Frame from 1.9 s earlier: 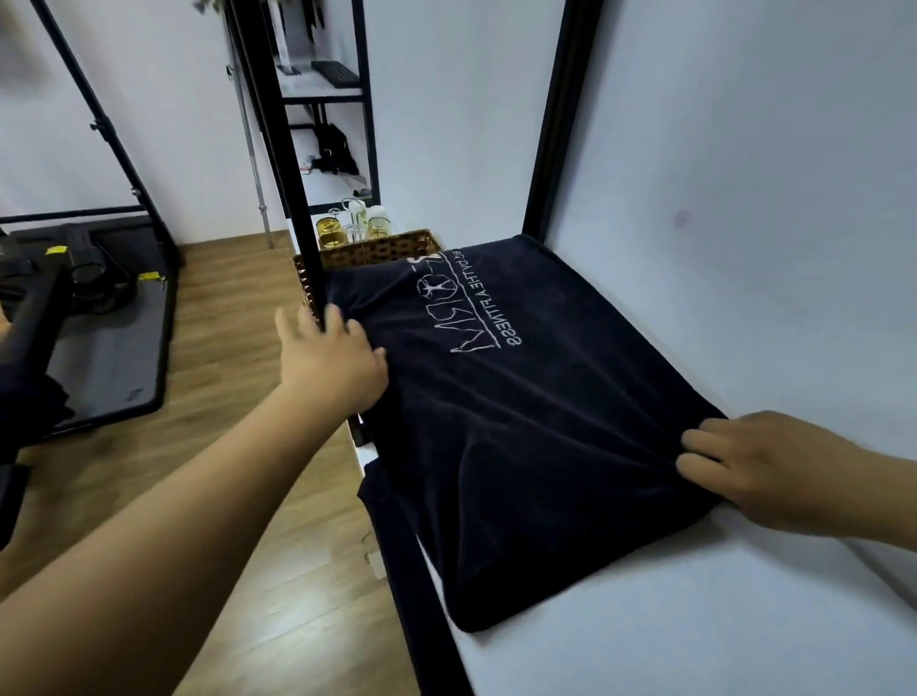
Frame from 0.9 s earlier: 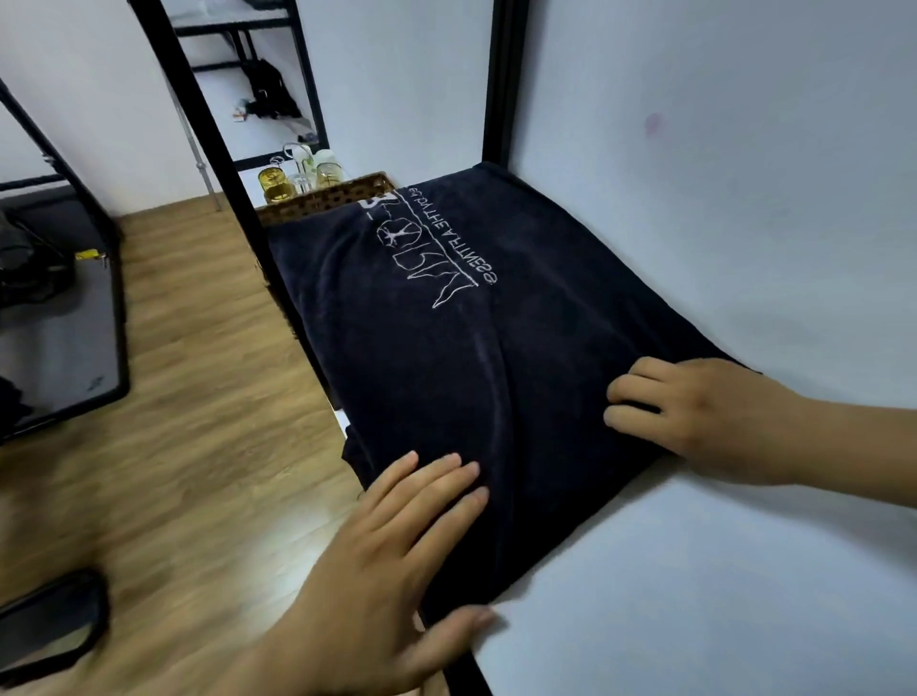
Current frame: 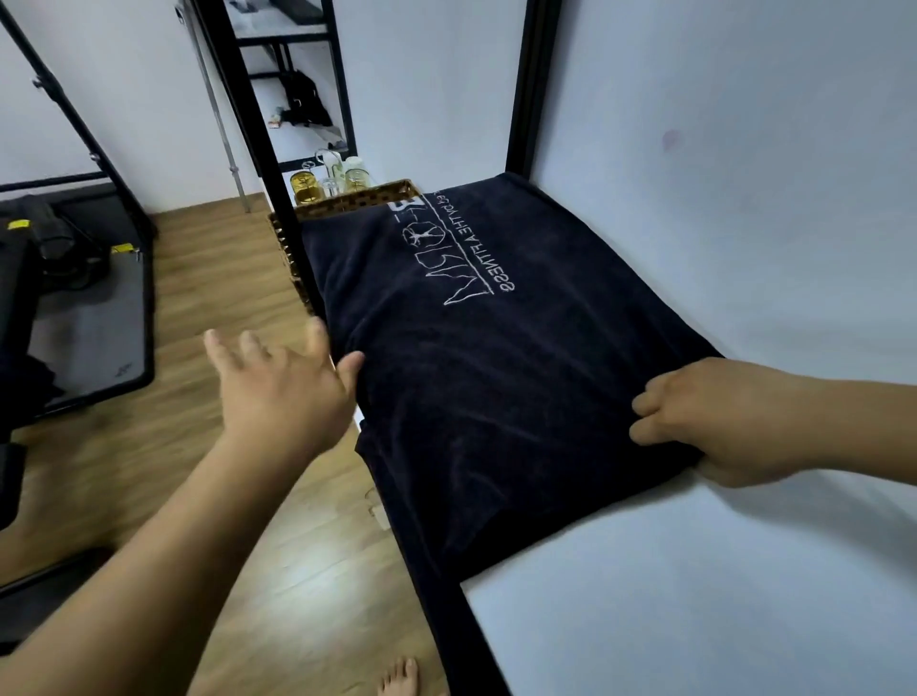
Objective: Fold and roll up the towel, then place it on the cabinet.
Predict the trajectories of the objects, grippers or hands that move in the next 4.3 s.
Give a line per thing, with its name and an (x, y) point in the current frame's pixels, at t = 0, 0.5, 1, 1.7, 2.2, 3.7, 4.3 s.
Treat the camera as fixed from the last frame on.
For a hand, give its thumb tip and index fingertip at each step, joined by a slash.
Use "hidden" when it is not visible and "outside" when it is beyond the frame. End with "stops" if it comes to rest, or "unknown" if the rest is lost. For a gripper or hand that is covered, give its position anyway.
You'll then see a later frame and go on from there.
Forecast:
navy towel with white logo: (494, 366) (492, 352) (489, 334) (488, 355) (487, 349) (496, 351) (499, 348)
left hand: (366, 344)/(330, 318) (507, 548)/(481, 465) (445, 521)/(476, 484) (453, 554)/(482, 524) (441, 489)/(456, 501) (494, 483)/(537, 449) (447, 490)/(464, 457)
right hand: (700, 453)/(643, 458) (716, 434)/(668, 431) (712, 389)/(694, 392) (721, 425)/(683, 403) (708, 372)/(683, 383) (678, 411)/(668, 410) (644, 378)/(664, 372)

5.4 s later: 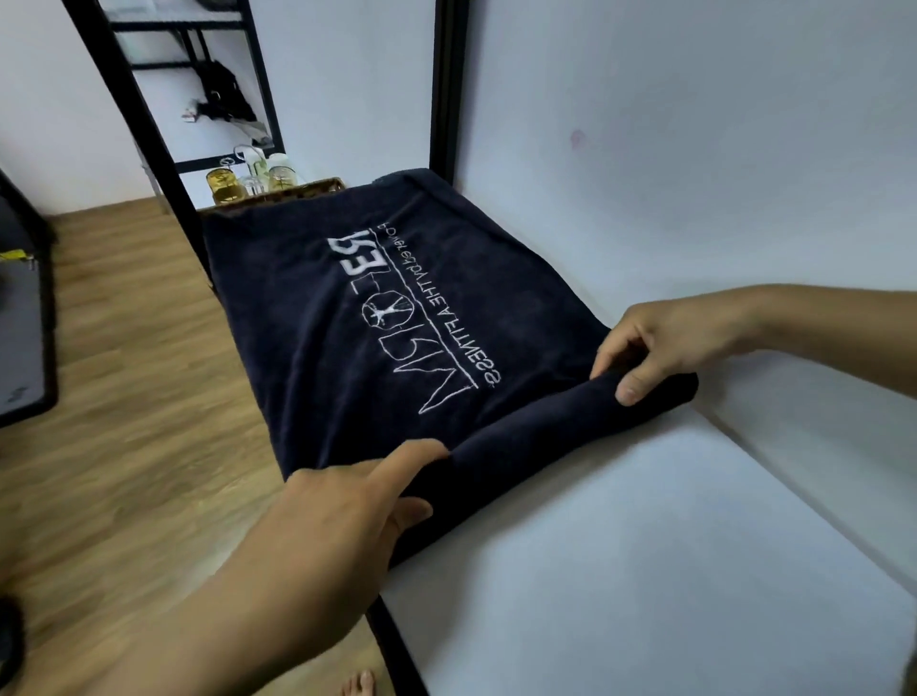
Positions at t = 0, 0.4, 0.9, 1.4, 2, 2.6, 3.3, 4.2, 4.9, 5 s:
navy towel with white logo: (423, 359) (422, 357) (412, 345) (406, 338) (423, 373) (416, 360) (412, 337) (407, 355) (415, 367) (422, 381)
left hand: (442, 497)/(461, 427) (408, 448)/(428, 429) (396, 493)/(411, 427) (387, 526)/(399, 428) (459, 478)/(429, 443) (388, 384)/(382, 396) (485, 445)/(455, 372) (509, 466)/(457, 406) (480, 499)/(436, 414) (467, 480)/(430, 412)
right hand: (615, 404)/(596, 399) (588, 380)/(592, 363) (610, 387)/(587, 379) (594, 384)/(557, 369) (599, 390)/(582, 391) (539, 420)/(528, 373) (568, 398)/(525, 343) (585, 451)/(517, 386) (584, 430)/(539, 390) (598, 447)/(549, 403)

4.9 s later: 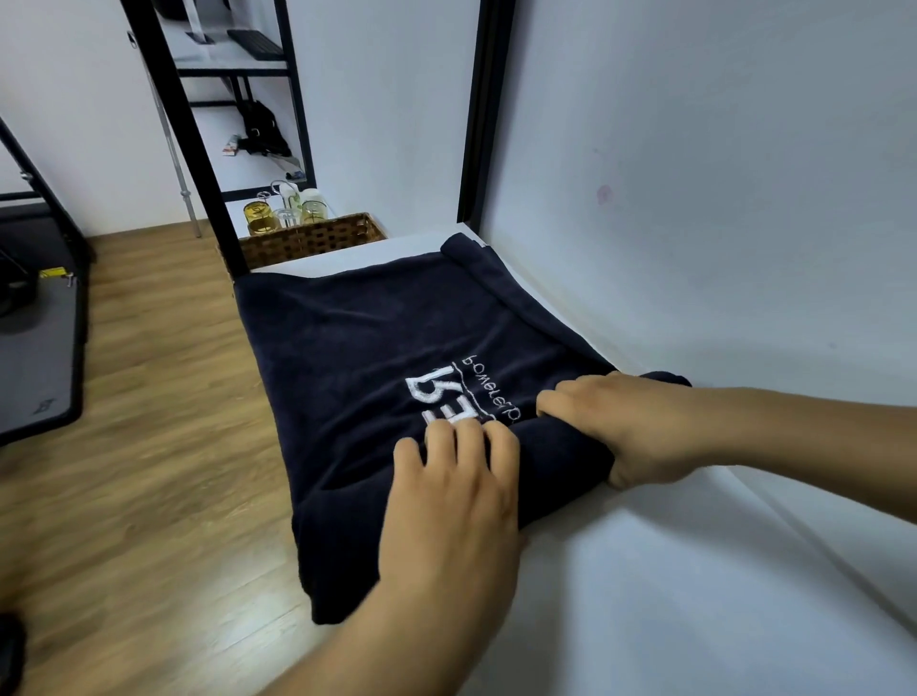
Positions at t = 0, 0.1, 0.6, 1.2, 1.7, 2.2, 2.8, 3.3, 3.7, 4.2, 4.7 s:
navy towel with white logo: (444, 409) (451, 423) (469, 437) (453, 406) (463, 400) (471, 405) (495, 451) (499, 443) (473, 440) (471, 431) (468, 426)
left hand: (505, 547)/(464, 458) (493, 527)/(458, 456) (503, 544)/(471, 490) (551, 512)/(486, 430) (539, 509)/(494, 425) (527, 486)/(478, 427) (432, 575)/(443, 441) (471, 508)/(464, 425) (500, 497)/(452, 444) (481, 483)/(455, 391) (481, 485)/(460, 361)
right hand: (610, 480)/(565, 438) (624, 499)/(575, 452) (643, 538)/(570, 465) (575, 492)/(530, 433) (564, 387)/(567, 373) (570, 474)/(510, 395) (591, 520)/(540, 454) (578, 530)/(524, 442) (569, 456)/(486, 386) (529, 469)/(501, 381) (530, 483)/(501, 399)

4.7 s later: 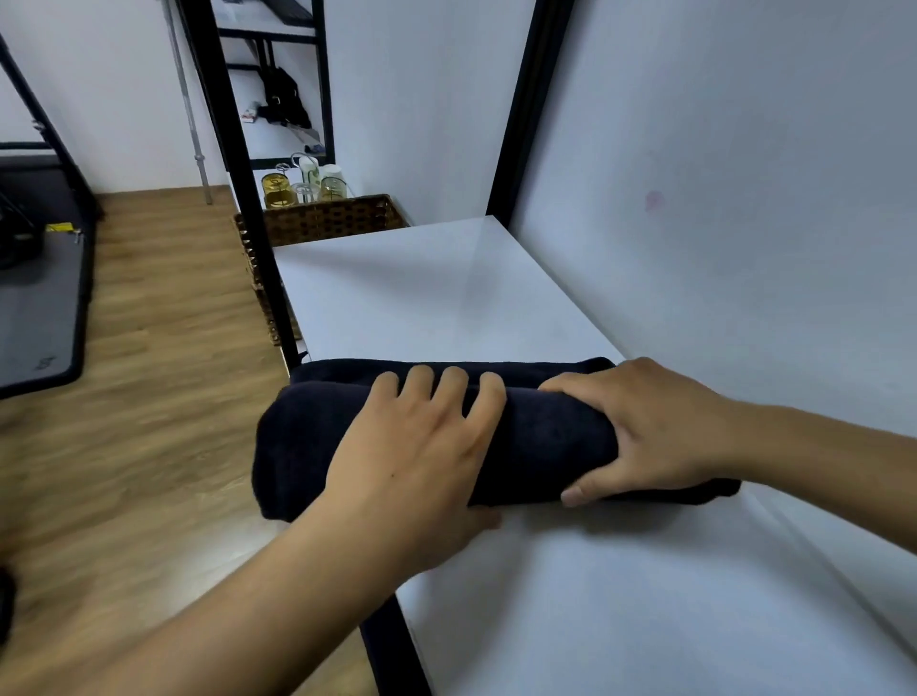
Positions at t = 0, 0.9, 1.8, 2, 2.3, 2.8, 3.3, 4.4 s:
navy towel with white logo: (502, 438) (513, 430) (400, 305) (397, 300) (452, 326) (426, 295) (434, 296) outside
left hand: (512, 502)/(498, 368) (468, 419)/(496, 320) (485, 258)/(496, 267) (486, 263)/(496, 276) (497, 280)/(488, 288) (511, 251)/(518, 253) (522, 232)/(536, 226) outside/(868, 576)
right hand: (565, 505)/(535, 411) (505, 410)/(514, 422) (406, 277)/(418, 316) (417, 386)/(426, 442) (469, 387)/(460, 403) (369, 352)/(465, 327) (377, 355)/(471, 333) outside

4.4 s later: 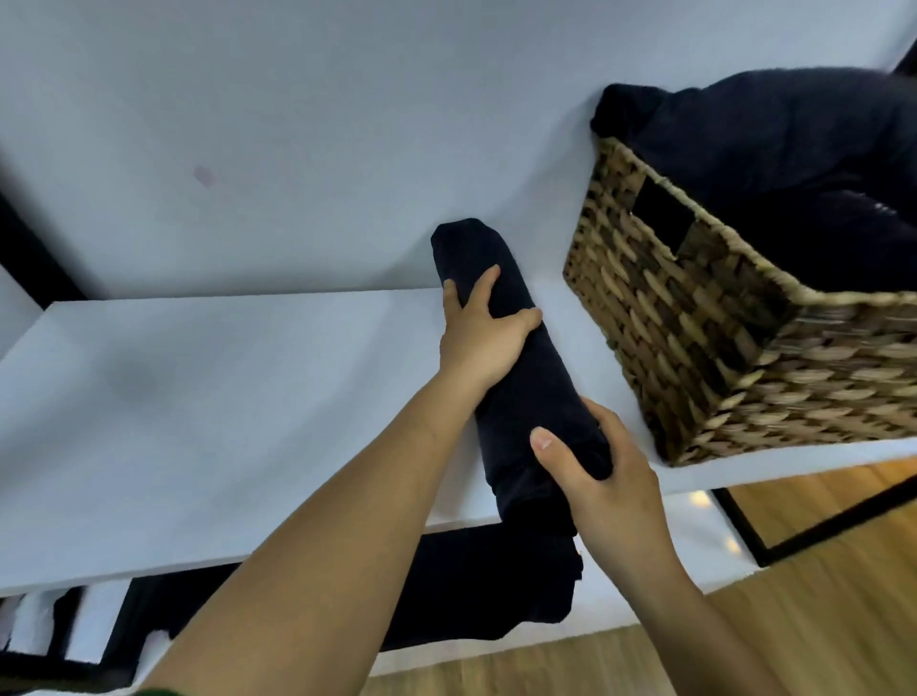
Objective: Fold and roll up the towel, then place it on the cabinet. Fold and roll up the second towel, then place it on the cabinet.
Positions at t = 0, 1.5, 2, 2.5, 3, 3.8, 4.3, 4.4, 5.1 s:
navy towel with white logo: (519, 376) (607, 334) (609, 344) (617, 332) (615, 364) hidden hidden hidden hidden
second navy towel with white logo: (451, 588) (451, 588) (451, 588) (451, 588) (451, 588) (451, 588) (357, 550) (359, 553) (389, 552)
left hand: (535, 309)/(496, 263) (593, 255)/(579, 244) (627, 306)/(606, 264) (602, 293)/(547, 303) (644, 544)/(633, 472) outside (196, 672)/(180, 658) outside (321, 609)/(325, 636)
right hand: (537, 427)/(559, 389) (598, 426)/(574, 409) (583, 434)/(571, 409) (576, 442)/(570, 402) (581, 511)/(607, 452) outside (520, 614)/(552, 608) (538, 598)/(572, 597) (553, 501)/(549, 497)

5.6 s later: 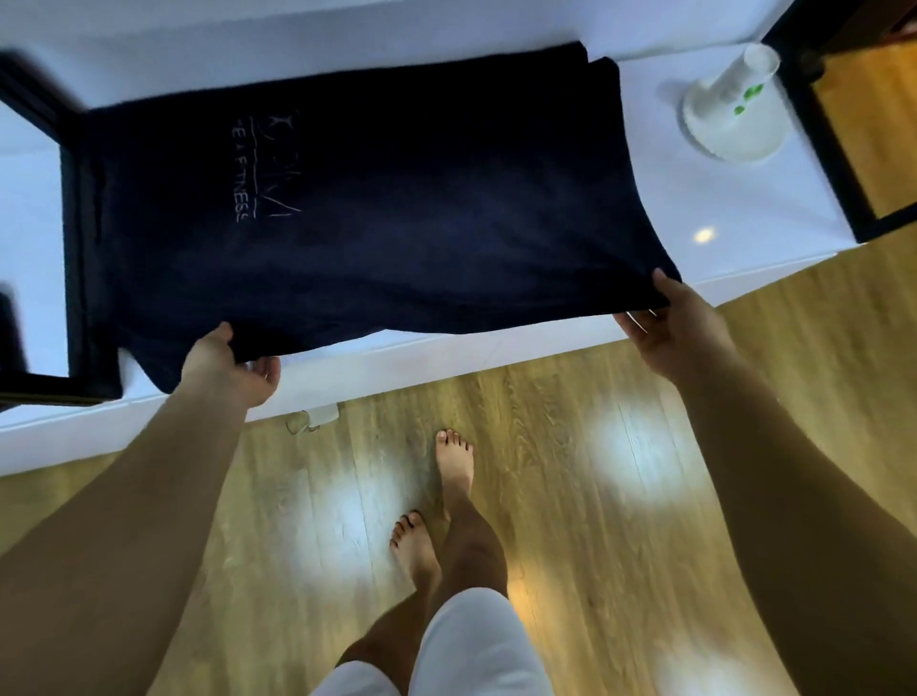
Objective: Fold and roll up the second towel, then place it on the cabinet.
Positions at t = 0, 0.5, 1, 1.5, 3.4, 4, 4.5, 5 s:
second navy towel with white logo: (380, 208) (347, 214) (322, 153) (345, 222) (256, 221) (203, 239) (154, 269) (128, 269)
left hand: (235, 317)/(247, 331) (136, 342)/(95, 359) (29, 238)/(7, 219) (161, 408)/(173, 396) (324, 364)/(332, 336) (171, 361)/(174, 360) (164, 370)/(164, 361) (167, 360)/(150, 372)
right hand: (644, 276)/(636, 272) (646, 266)/(630, 254) (661, 102)/(636, 92) (641, 278)/(638, 285) (229, 86)/(221, 109) (237, 78)/(242, 100) (204, 321)/(201, 309) (189, 359)/(179, 308)

